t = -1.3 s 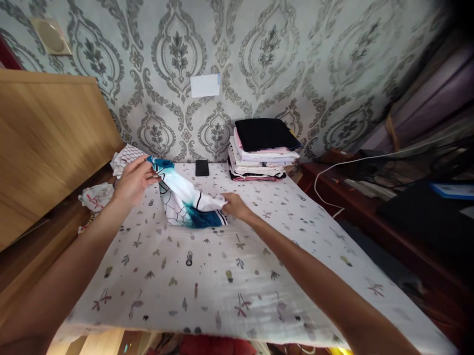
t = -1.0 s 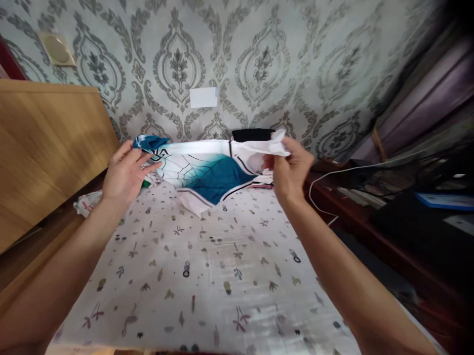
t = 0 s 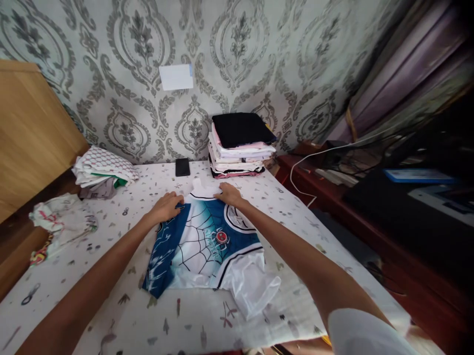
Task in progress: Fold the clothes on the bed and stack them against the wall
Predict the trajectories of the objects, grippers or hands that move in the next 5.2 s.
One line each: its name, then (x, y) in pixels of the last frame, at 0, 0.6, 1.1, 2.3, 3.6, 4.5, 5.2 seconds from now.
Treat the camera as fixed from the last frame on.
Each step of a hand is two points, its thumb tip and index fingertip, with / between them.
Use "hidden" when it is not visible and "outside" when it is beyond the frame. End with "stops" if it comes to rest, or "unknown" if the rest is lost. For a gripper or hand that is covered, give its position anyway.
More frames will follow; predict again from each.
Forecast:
blue and white spider jersey: (206, 244) (200, 224) (197, 224) (193, 234) (189, 231) (193, 238) (191, 241)
left hand: (178, 208)/(183, 205) (139, 196)/(145, 196) (158, 260)/(169, 253) (142, 281)/(149, 280) (157, 198)/(157, 189) (158, 196)/(156, 195) (144, 221)/(147, 222)
right hand: (216, 194)/(218, 191) (223, 183)/(221, 174) (242, 282)/(237, 252) (265, 292)/(283, 302) (157, 248)/(147, 238) (212, 181)/(215, 180) (226, 213)/(225, 210)

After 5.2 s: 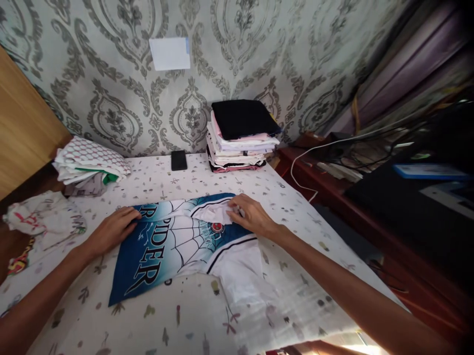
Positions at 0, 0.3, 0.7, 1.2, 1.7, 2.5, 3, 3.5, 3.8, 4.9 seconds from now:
blue and white spider jersey: (189, 242) (188, 242) (185, 244) (186, 241) (187, 239) (187, 239) (182, 229) (181, 228) (183, 227) (184, 225)
left hand: (137, 222)/(141, 222) (136, 223)/(140, 222) (137, 223)/(138, 222) (138, 205)/(137, 206) (140, 202)/(140, 199) unknown
right hand: (228, 212)/(226, 208) (226, 212)/(221, 214) (228, 233)/(229, 238) (230, 198)/(235, 205) (229, 191)/(233, 186) (250, 294)/(250, 273) (241, 200)/(243, 207) (247, 232)/(249, 238) (243, 226)/(244, 225) (202, 222)/(197, 211)

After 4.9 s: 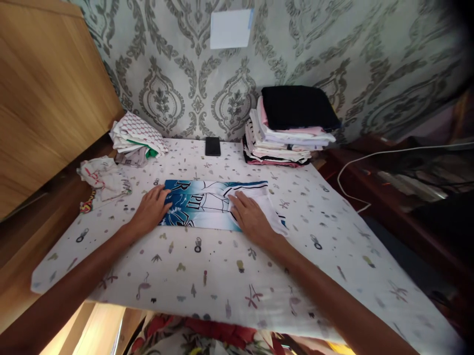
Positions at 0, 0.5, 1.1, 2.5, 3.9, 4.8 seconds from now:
blue and white spider jersey: (216, 206) (219, 206) (230, 206) (245, 209) (252, 206) (248, 207)
left hand: (170, 202)/(171, 193) (172, 182)/(170, 180) (183, 171)/(181, 165) (254, 186)/(253, 186) (262, 219)/(256, 199) (229, 179)/(225, 183)
right hand: (235, 207)/(230, 196) (161, 233)/(161, 224) (194, 218)/(194, 214) (269, 218)/(277, 219) (260, 196)/(252, 188) (238, 197)/(238, 187)

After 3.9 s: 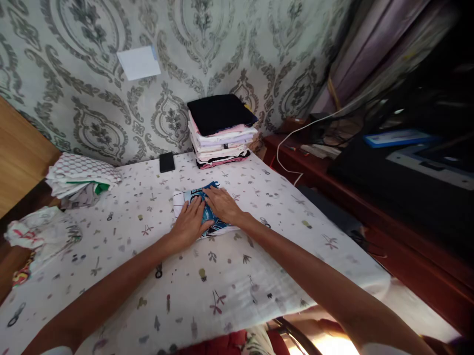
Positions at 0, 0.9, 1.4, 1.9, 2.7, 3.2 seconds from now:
blue and white spider jersey: (204, 210) (204, 212) (204, 210) (200, 212) (219, 209) (220, 209)
left hand: (212, 220)/(207, 202) (180, 192)/(179, 196) (178, 196)/(171, 201) (182, 204)/(181, 207) (224, 204)/(224, 195) (234, 210)/(222, 195)
right hand: (207, 199)/(201, 193) (190, 206)/(191, 196) (179, 235)/(179, 231) (200, 185)/(195, 180) (223, 189)/(220, 180) (209, 189)/(201, 186)

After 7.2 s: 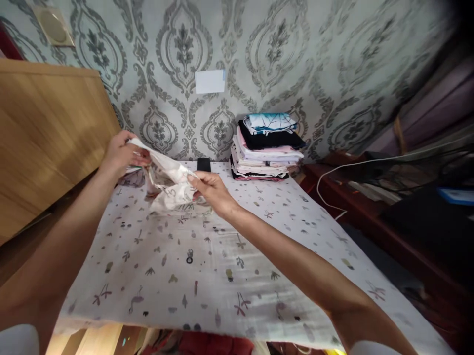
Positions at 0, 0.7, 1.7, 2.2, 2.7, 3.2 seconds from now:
white graffiti-print T-shirt: (170, 182) (227, 240) (227, 240) (215, 256) (208, 237) (201, 224)
right hand: (187, 176)/(191, 189) (279, 254)/(276, 242) (259, 255)/(254, 261) (220, 190)/(217, 188) (223, 169)/(223, 171) (208, 160)/(211, 159)

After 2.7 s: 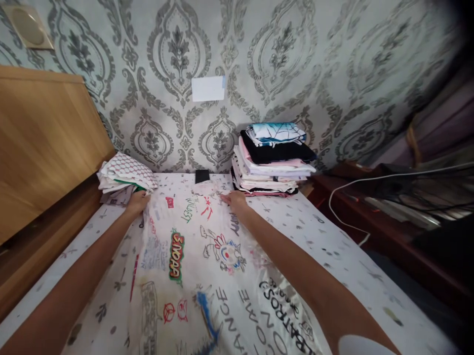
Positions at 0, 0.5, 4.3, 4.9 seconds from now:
white graffiti-print T-shirt: (207, 271) (199, 252) (201, 263) (198, 277)
left hand: (150, 196)/(147, 198) (148, 199)/(148, 202) (152, 207)/(148, 210) (155, 200)/(150, 192)
right hand: (222, 185)/(222, 186) (205, 173)/(208, 172) unknown

